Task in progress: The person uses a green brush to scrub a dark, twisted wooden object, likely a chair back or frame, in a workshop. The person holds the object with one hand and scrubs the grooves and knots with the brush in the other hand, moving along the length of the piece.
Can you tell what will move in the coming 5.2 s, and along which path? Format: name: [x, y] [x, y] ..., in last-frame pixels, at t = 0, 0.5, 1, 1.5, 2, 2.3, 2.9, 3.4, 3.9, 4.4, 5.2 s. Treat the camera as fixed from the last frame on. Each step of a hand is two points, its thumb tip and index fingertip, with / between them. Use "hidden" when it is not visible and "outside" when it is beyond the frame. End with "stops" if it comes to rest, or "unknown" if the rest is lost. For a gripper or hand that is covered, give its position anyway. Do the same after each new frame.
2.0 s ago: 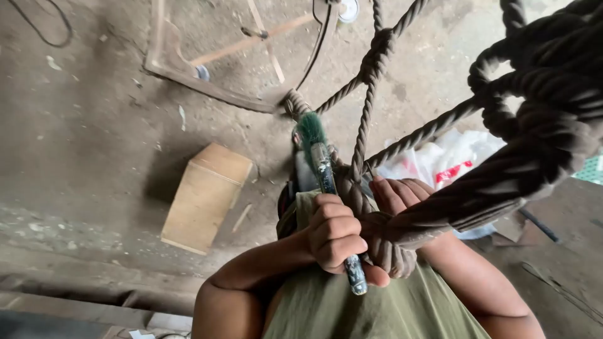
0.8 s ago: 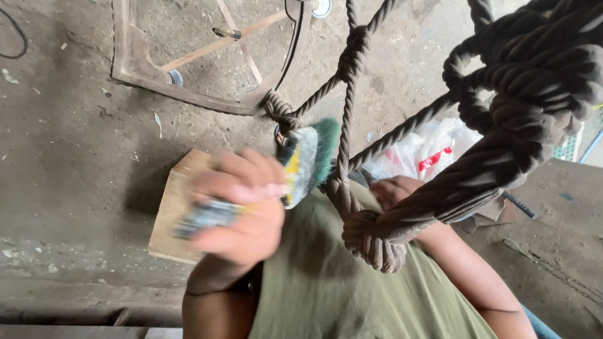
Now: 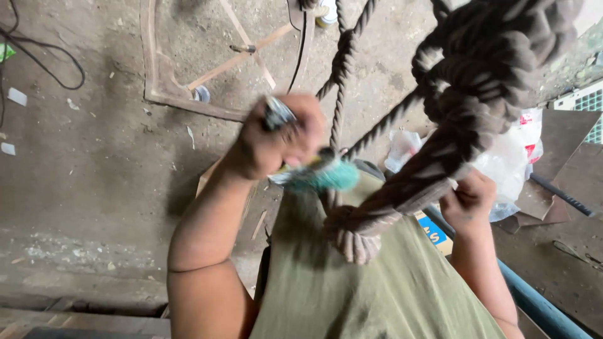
green-bristled paintbrush: [301, 158] [294, 244] [407, 216] [402, 203] [399, 204] [418, 207] [503, 243] [418, 205] [376, 232] [406, 215] [333, 276]
left hand: [315, 133]/[305, 148] [339, 212]/[335, 214] [493, 299]/[474, 285] [394, 261]/[364, 240] [397, 257]/[368, 243] [391, 249]/[359, 248] [359, 250]/[353, 250] [352, 255]/[348, 245] [356, 256]/[350, 241] [350, 264]/[346, 249] [340, 251]/[327, 246]
right hand: [445, 175]/[445, 184] [422, 189]/[404, 190] [402, 228]/[392, 208] [382, 211]/[382, 186] [383, 205]/[387, 179] [398, 208]/[401, 185] [483, 248]/[484, 216] [400, 205]/[413, 180] [370, 239]/[367, 224] [393, 222]/[399, 194] [390, 210]/[378, 214]

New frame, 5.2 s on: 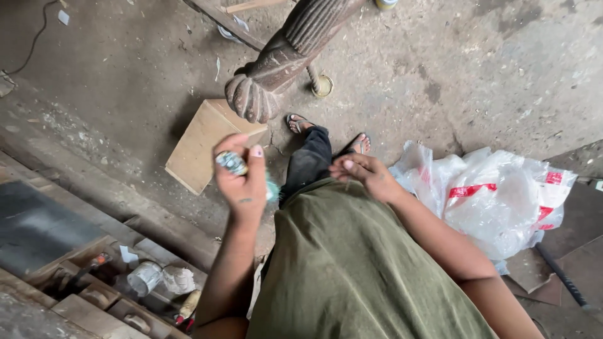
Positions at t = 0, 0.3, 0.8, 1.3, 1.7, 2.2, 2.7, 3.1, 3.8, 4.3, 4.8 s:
green-bristled paintbrush: [240, 169] [226, 139] [225, 127] stops
left hand: [259, 149]/[247, 136] [266, 117]/[222, 80] [274, 121]/[234, 77] [275, 127]/[237, 86] [274, 125]/[236, 85] [273, 123]/[233, 84] [273, 127]/[235, 89] [276, 126]/[237, 86] stops
right hand: [345, 163]/[334, 165] [371, 169]/[369, 177] [306, 85]/[304, 81] [309, 95]/[309, 102] [309, 96]/[307, 100] [309, 92]/[308, 96] [312, 92]/[307, 92] [308, 96]/[304, 98] [310, 100]/[306, 97] [309, 107]/[303, 102] [317, 93]/[312, 92]

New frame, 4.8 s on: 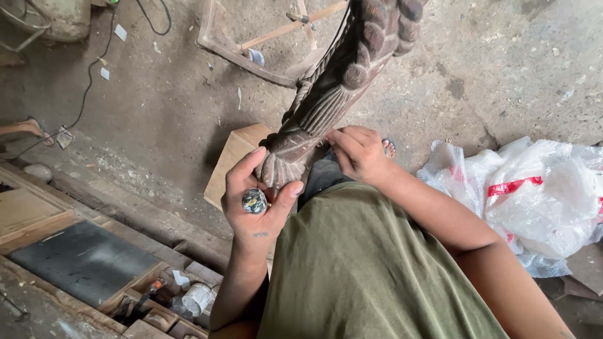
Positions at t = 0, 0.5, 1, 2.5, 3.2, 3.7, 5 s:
green-bristled paintbrush: [253, 202] [252, 202] [250, 202] [256, 201] [249, 187] [256, 186] [211, 206]
thin metal pick: hidden hidden hidden [314, 140] hidden hidden [320, 174]
left hand: [297, 186]/[260, 157] [296, 185]/[259, 156] [299, 183]/[258, 152] [297, 179]/[257, 153] [291, 195]/[263, 157] [285, 198]/[263, 165] [215, 206]/[218, 204]
right hand: [332, 139]/[328, 139] [336, 139]/[330, 135] [323, 143]/[317, 139] [325, 148]/[318, 144] [316, 170]/[309, 160] [310, 172]/[306, 167] [322, 187]/[322, 176]

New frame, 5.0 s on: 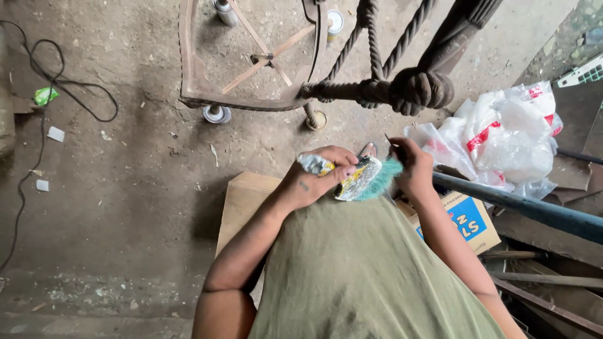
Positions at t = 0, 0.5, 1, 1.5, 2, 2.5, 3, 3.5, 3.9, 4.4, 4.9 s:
green-bristled paintbrush: [347, 175] [320, 164] [337, 168] [394, 133] [434, 128] [446, 138] [444, 138] [444, 134] [442, 131] stops
thin metal pick: [388, 140] [366, 154] [371, 147] [303, 109] [348, 70] hidden hidden hidden hidden [349, 69] [328, 49]
left hand: [355, 169]/[351, 171] [348, 164]/[363, 151] [363, 171]/[366, 147] [307, 113]/[315, 109] [344, 77]/[344, 67] [348, 65]/[350, 61] [347, 65]/[351, 63] [345, 62]/[337, 65] [349, 72]/[349, 70] [346, 69]/[345, 68] [341, 54]/[337, 56]
right hand: [395, 151]/[392, 140] [372, 162]/[366, 154] [358, 183]/[374, 121] [414, 136]/[414, 130] [428, 114]/[460, 113] [430, 123]/[461, 124] [428, 124]/[454, 131] [427, 118]/[458, 125] [426, 114]/[457, 117] [425, 110]/[455, 110] [425, 112]/[454, 111]

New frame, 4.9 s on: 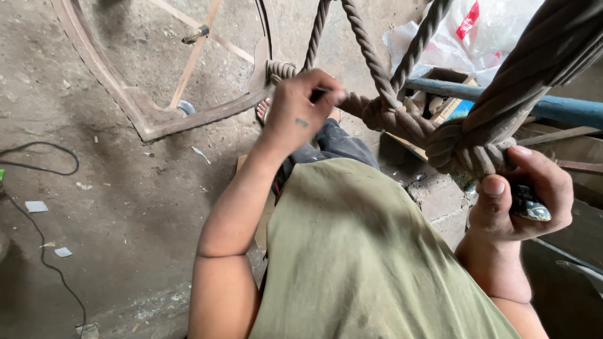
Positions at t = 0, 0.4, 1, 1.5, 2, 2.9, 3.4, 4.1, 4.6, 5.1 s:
green-bristled paintbrush: [518, 198] [519, 197] [519, 195] [520, 195] [522, 192] [522, 191] [516, 195] [508, 195] [503, 198] [519, 190]
thin metal pick: [325, 90] [339, 104] [359, 125] [365, 126] [369, 133] [369, 138] [367, 116] [373, 100] [380, 88] hidden
left hand: [344, 94]/[340, 96] [338, 96]/[334, 93] [353, 126]/[353, 129] [362, 133]/[358, 137] [368, 138]/[368, 144] [365, 140]/[361, 152] [354, 122]/[354, 133] [361, 106]/[361, 111] [377, 93]/[369, 97] [400, 68]/[397, 63]
right hand: [496, 184]/[522, 154] [497, 183]/[523, 155] [499, 187]/[524, 156] [497, 183]/[524, 152] [497, 182]/[523, 150] [496, 177]/[523, 147] [496, 182]/[522, 153] [489, 184]/[512, 164] [485, 186]/[507, 164] [501, 182]/[546, 153]

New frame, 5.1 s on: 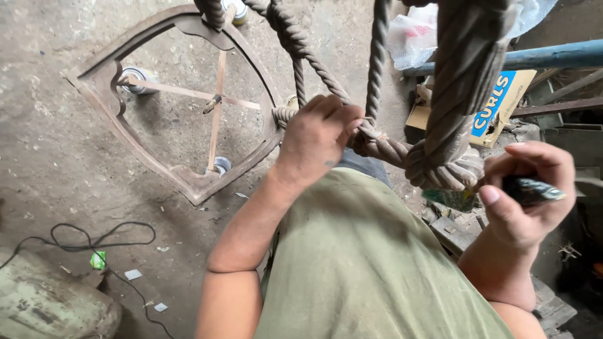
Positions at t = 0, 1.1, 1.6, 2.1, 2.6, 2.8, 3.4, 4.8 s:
green-bristled paintbrush: [504, 191] [504, 189] [503, 198] [516, 205] [550, 202] [547, 206] [560, 275] [506, 211]
thin metal pick: hidden [358, 150] [337, 126] [365, 163] [359, 167] [353, 174] [431, 246] [460, 196]
left hand: [361, 119]/[358, 115] [353, 157]/[352, 159] [332, 132]/[331, 128] [357, 169]/[358, 168] [348, 175]/[356, 176] [346, 181]/[350, 178] [425, 255]/[423, 251] [431, 176]/[416, 132]
right hand: [485, 187]/[519, 151] [490, 171]/[498, 158] [491, 183]/[497, 172] [501, 191]/[506, 181] [534, 189]/[534, 181] [554, 191]/[555, 179] [567, 329]/[563, 311] [470, 208]/[470, 207]

